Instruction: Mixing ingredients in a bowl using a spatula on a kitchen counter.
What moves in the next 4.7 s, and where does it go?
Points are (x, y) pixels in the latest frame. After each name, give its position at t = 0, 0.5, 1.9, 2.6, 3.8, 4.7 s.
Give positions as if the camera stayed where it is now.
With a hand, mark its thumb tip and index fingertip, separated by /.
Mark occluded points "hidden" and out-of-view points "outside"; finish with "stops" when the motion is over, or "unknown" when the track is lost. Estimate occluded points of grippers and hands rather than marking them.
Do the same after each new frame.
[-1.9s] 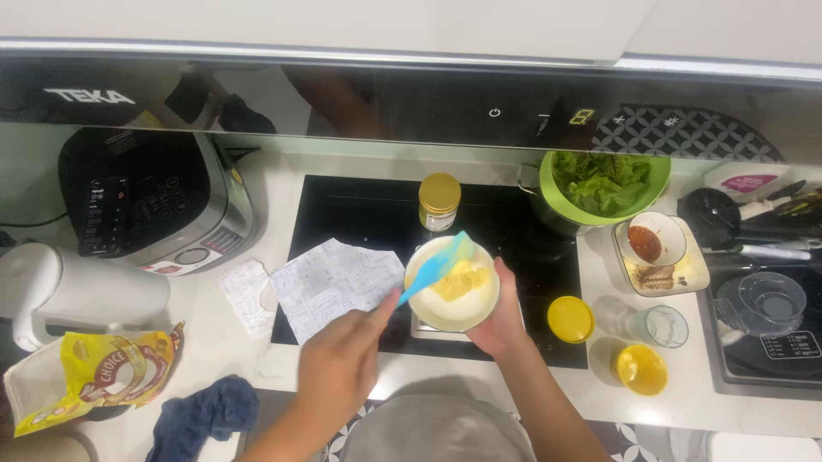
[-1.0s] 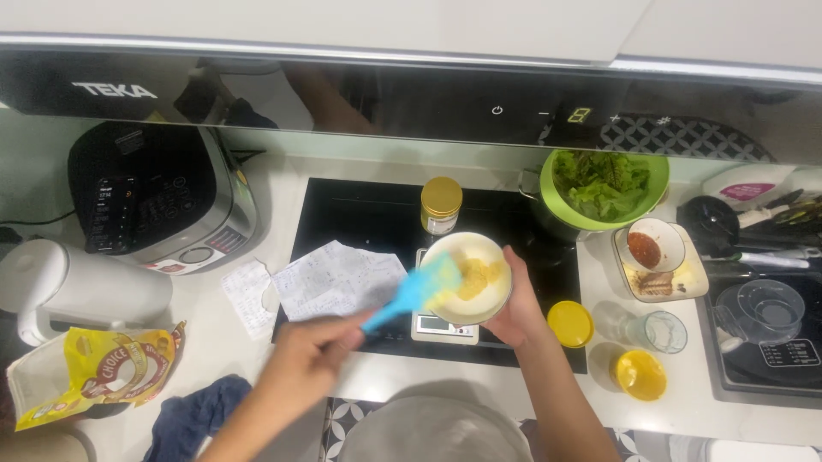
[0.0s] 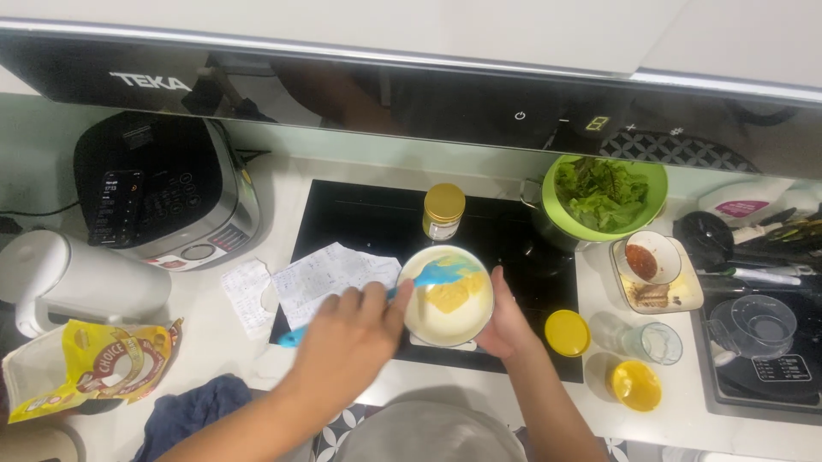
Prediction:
white bowl with yellow mixture: (446, 295) (435, 289) (435, 301) (433, 307) (452, 291) (435, 307)
blue silicone spatula: (390, 294) (406, 317) (398, 307) (399, 326) (419, 327) (378, 326)
left hand: (379, 322)/(400, 284) (381, 341)/(388, 312) (373, 342)/(380, 318) (410, 331)/(420, 340) (402, 347)/(412, 301) (386, 366)/(401, 325)
right hand: (503, 271)/(460, 275) (470, 319)/(444, 288) (475, 322)/(444, 287) (461, 340)/(453, 266) (470, 344)/(485, 266) (463, 342)/(464, 268)

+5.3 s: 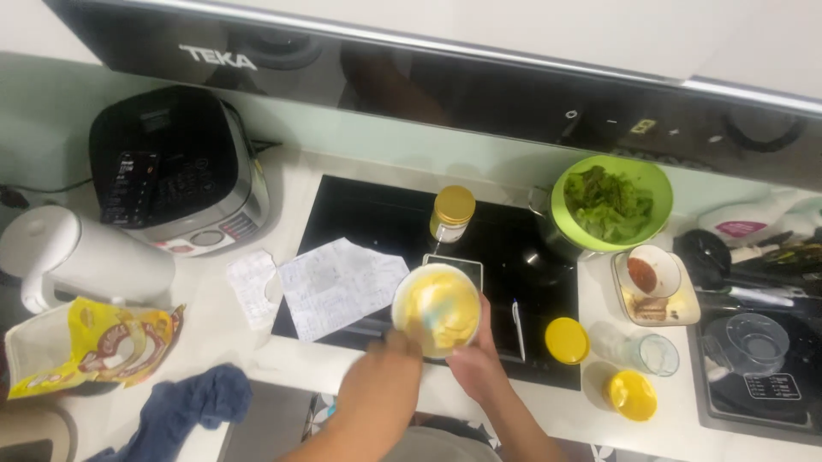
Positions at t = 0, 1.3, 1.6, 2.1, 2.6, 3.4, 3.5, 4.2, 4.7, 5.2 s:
white bowl with yellow mixture: (437, 309) (442, 310) (427, 297) (323, 347) (310, 369) (405, 331) (415, 323) (421, 302) (426, 331) (430, 323)
blue silicone spatula: (403, 344) (379, 340) (360, 351) (268, 439) (234, 442) (347, 334) (360, 363) (386, 334) (379, 373) (372, 326)
left hand: (393, 367)/(400, 316) (375, 358)/(390, 339) (367, 375)/(360, 355) (296, 456)/(295, 453) (263, 459)/(263, 437) (336, 367)/(348, 342) (346, 369)/(367, 333) (370, 355)/(382, 310) (366, 369)/(374, 363) (345, 362)/(374, 325)
right hand: (453, 364)/(463, 290) (474, 328)/(464, 293) (409, 313)/(386, 298) (343, 353)/(314, 337) (345, 369)/(323, 336) (432, 358)/(438, 303) (436, 352)/(437, 298) (449, 340)/(450, 280) (449, 352)/(440, 285) (482, 307)/(445, 308)

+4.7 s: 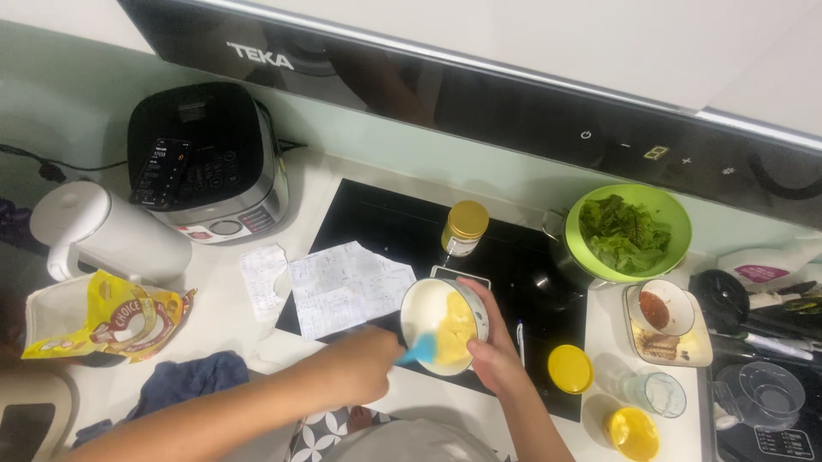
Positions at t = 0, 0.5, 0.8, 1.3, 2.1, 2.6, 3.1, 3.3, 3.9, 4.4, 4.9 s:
white bowl with yellow mixture: (443, 326) (445, 321) (451, 321) (457, 315) (453, 325) (413, 328) (291, 383) (246, 430) outside (156, 461) (136, 451)
blue silicone spatula: (393, 363) (390, 315) (389, 311) (423, 338) (415, 347) (382, 364) outside outside outside outside outside
left hand: (381, 357)/(389, 353) (362, 347)/(393, 314) (373, 321)/(393, 296) (383, 388)/(407, 334) (378, 409)/(401, 347) (362, 421)/(373, 364) outside/(271, 446) outside outside outside outside
right hand: (466, 348)/(461, 282) (499, 310)/(462, 308) (483, 322)/(462, 285) (511, 314)/(476, 299) (488, 323)/(471, 292) (438, 357)/(436, 292) (320, 375)/(297, 334) (268, 408)/(246, 370) (199, 435)/(180, 428) (180, 436)/(160, 436) (159, 417)/(140, 424)

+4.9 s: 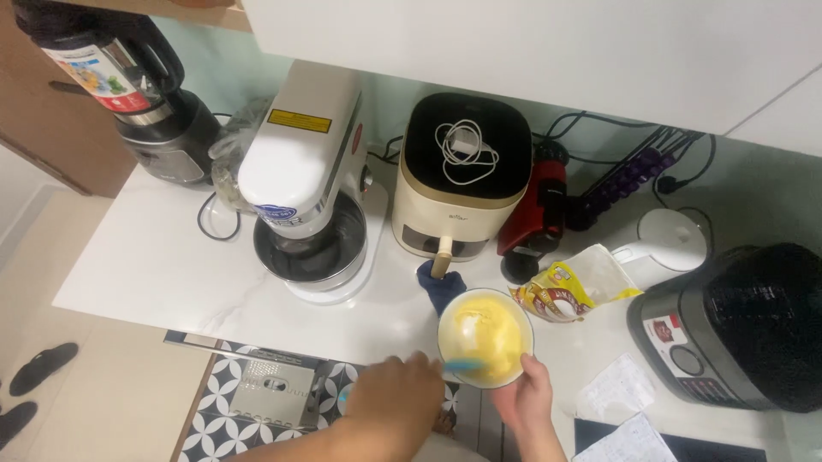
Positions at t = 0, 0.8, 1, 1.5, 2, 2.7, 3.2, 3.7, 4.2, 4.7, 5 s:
white bowl with yellow mixture: (485, 338) (482, 341) (490, 336) (499, 341) (506, 349) (551, 424) outside outside outside outside outside
blue silicone spatula: (424, 373) (427, 347) (430, 365) (445, 370) (452, 374) (511, 399) outside outside outside outside outside
left hand: (434, 401)/(440, 370) (432, 382)/(441, 350) (431, 392)/(446, 361) (442, 395)/(454, 359) (443, 383)/(463, 352) (480, 396)/(520, 385) outside outside outside outside outside
right hand: (522, 357)/(498, 329) (519, 363)/(505, 326) (526, 360)/(511, 326) (528, 365)/(517, 329) (533, 378)/(525, 337) outside/(583, 438) outside outside outside outside outside

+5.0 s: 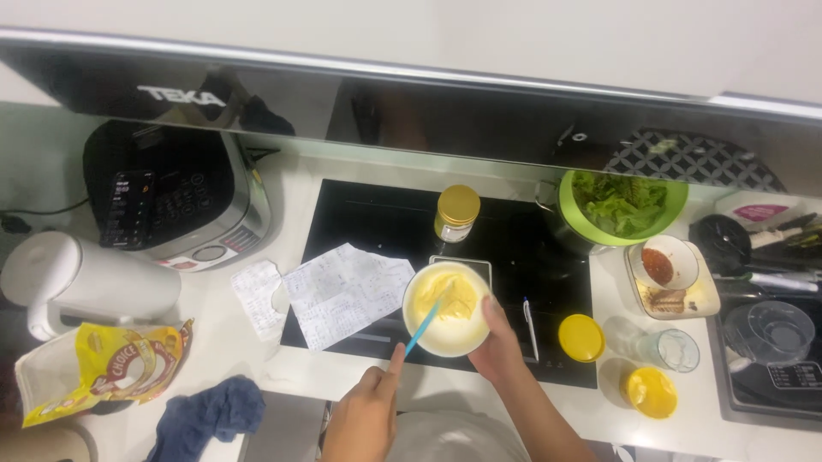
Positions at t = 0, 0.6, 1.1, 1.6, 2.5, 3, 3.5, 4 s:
white bowl with yellow mixture: (447, 308) (429, 312) (425, 322) (426, 327) (437, 321) (436, 323) (444, 322) (443, 332)
blue silicone spatula: (415, 339) (406, 358) (410, 364) (407, 357) (384, 358) (383, 361) (394, 356) (391, 341)
left hand: (388, 394)/(397, 347) (375, 408)/(399, 353) (385, 399)/(396, 347) (391, 393)/(393, 364) (392, 396)/(403, 360) (395, 382)/(395, 367) (397, 392)/(402, 364) (380, 351)/(380, 336)
right hand: (483, 303)/(461, 286) (453, 323)/(452, 285) (466, 300)/(434, 297) (468, 301)/(438, 303) (479, 296)/(447, 295) (480, 294)/(447, 297) (489, 293)/(456, 296) (472, 301)/(455, 293)

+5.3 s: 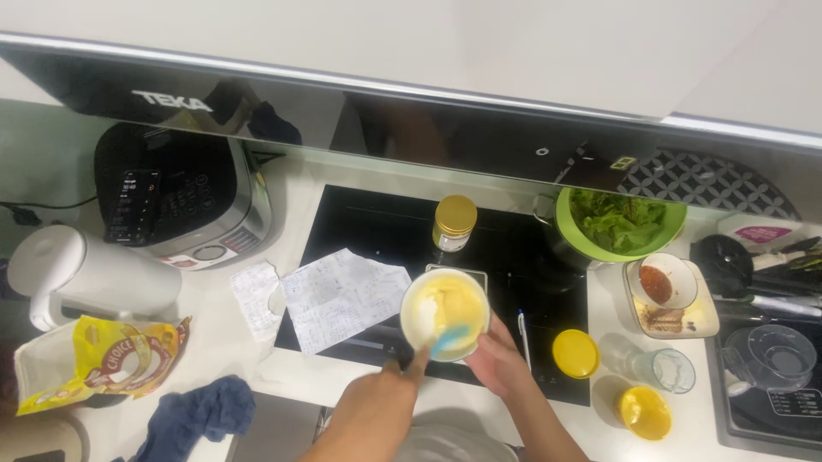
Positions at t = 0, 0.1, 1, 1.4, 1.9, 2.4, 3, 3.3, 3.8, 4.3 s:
white bowl with yellow mixture: (444, 313) (448, 325) (462, 340) (454, 325) (447, 316) (440, 319) (435, 324) (443, 317) (437, 315) (435, 313)
blue silicone spatula: (424, 357) (404, 369) (422, 392) (404, 330) (407, 363) (400, 358) (376, 317) (401, 332) stops
left hand: (391, 392)/(409, 342) (395, 403)/(415, 350) (393, 394)/(408, 396) (387, 363)/(402, 326) (378, 386)/(407, 348) (369, 381)/(401, 345) (347, 364)/(376, 335) (339, 357)/(381, 321) (365, 367)/(395, 319) (364, 372)/(389, 320)
right hand: (475, 342)/(462, 304) (480, 347)/(468, 302) (489, 355)/(476, 300) (484, 341)/(476, 299) (461, 354)/(470, 295) (456, 352)/(466, 294) (453, 364)/(468, 298) (459, 364)/(469, 301) (455, 357)/(470, 292) (459, 354)/(462, 299)

